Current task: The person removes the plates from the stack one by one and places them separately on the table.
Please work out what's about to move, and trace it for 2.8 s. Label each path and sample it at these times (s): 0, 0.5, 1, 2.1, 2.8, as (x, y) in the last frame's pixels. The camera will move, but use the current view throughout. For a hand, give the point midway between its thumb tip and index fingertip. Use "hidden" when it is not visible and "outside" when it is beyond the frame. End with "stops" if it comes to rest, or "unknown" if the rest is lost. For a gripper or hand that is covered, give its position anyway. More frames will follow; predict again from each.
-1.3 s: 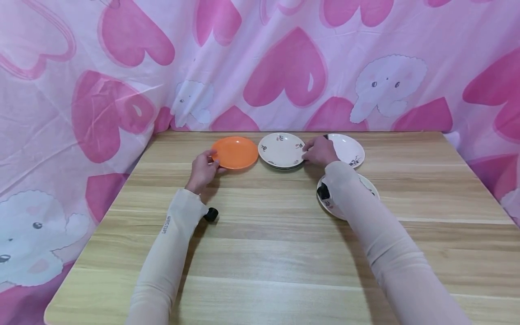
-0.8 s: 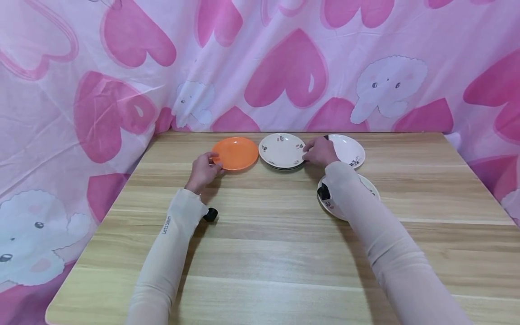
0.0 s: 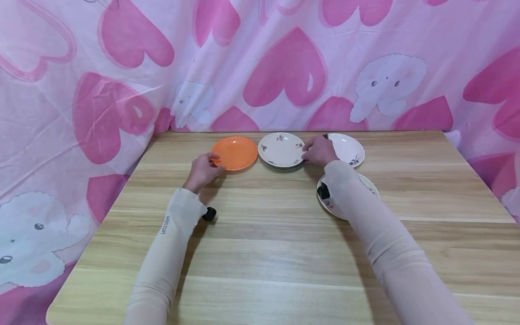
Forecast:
left hand: (221, 163) (223, 166) (218, 162) (244, 150) (256, 152)

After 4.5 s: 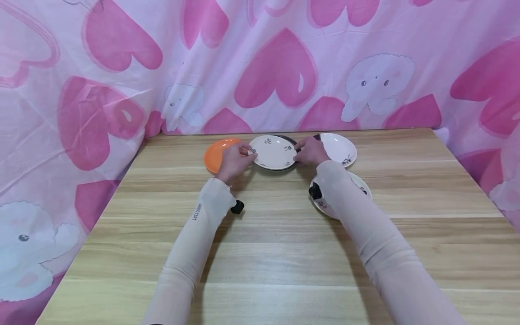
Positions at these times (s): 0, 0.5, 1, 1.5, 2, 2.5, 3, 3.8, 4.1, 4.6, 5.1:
cream plate with floral motifs: (272, 153) (272, 153) (271, 155) (272, 156) (267, 157) (264, 160) (259, 164) (254, 169) (250, 176) (245, 183) (239, 189)
left hand: (254, 153) (251, 155) (251, 155) (250, 156) (246, 157) (241, 159) (236, 162) (232, 164) (229, 168) (225, 174) (220, 177)

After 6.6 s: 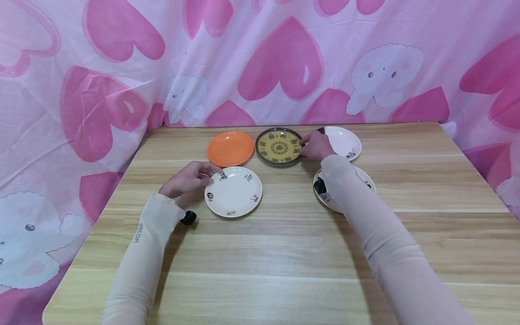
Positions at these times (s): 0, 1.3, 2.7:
left hand: (216, 177) (210, 180) (251, 150)

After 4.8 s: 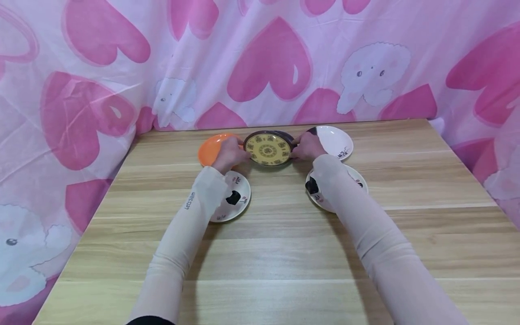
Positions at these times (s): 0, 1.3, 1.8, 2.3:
yellow patterned plate with brown rim: (268, 148) (264, 163) (268, 175) (273, 182)
left hand: (248, 151) (243, 157) (249, 167) (255, 170)

